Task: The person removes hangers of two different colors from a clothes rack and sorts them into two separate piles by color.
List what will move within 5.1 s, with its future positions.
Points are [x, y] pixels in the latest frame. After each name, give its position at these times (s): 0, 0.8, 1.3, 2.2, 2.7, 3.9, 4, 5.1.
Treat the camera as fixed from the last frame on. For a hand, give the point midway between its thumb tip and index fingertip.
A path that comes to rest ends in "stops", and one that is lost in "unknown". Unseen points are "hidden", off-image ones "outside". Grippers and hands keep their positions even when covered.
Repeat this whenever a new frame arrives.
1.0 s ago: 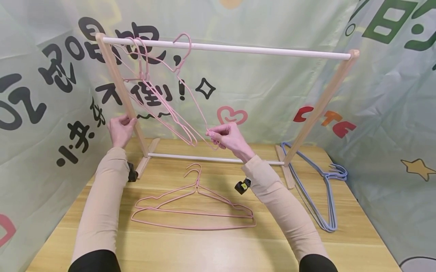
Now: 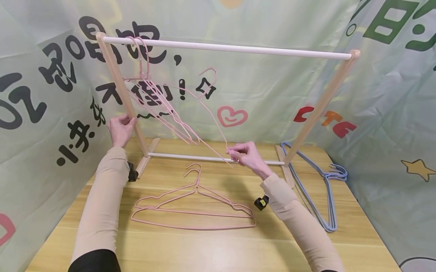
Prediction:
pink wire hanger: [187, 112] [212, 159] [204, 187] [195, 203] stops
right hand: [231, 153] [257, 182] [254, 202] [245, 207] [217, 156] [190, 125] [190, 126] [193, 127]

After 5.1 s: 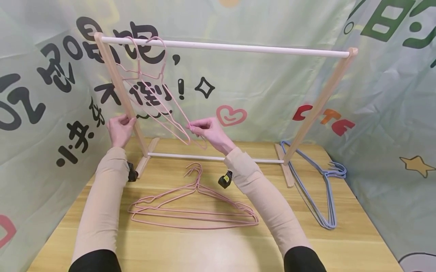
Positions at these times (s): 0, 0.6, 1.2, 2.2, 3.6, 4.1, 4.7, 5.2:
pink wire hanger: [162, 100] [170, 113] [182, 123] [201, 157] [196, 199] [195, 202] stops
right hand: [192, 127] [202, 136] [217, 147] [236, 171] [237, 204] [237, 206] [206, 150] [178, 126]

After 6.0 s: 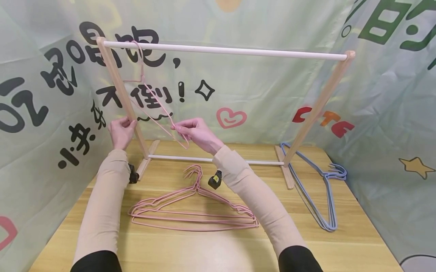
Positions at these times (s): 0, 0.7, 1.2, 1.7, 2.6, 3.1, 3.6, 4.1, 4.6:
pink wire hanger: [152, 110] [154, 106] [150, 106] [158, 114] [181, 128] [197, 149] [196, 172] [196, 195] [195, 203]
right hand: [177, 128] [179, 131] [180, 133] [188, 140] [217, 154] [233, 169] [239, 184] [243, 199] [243, 206]

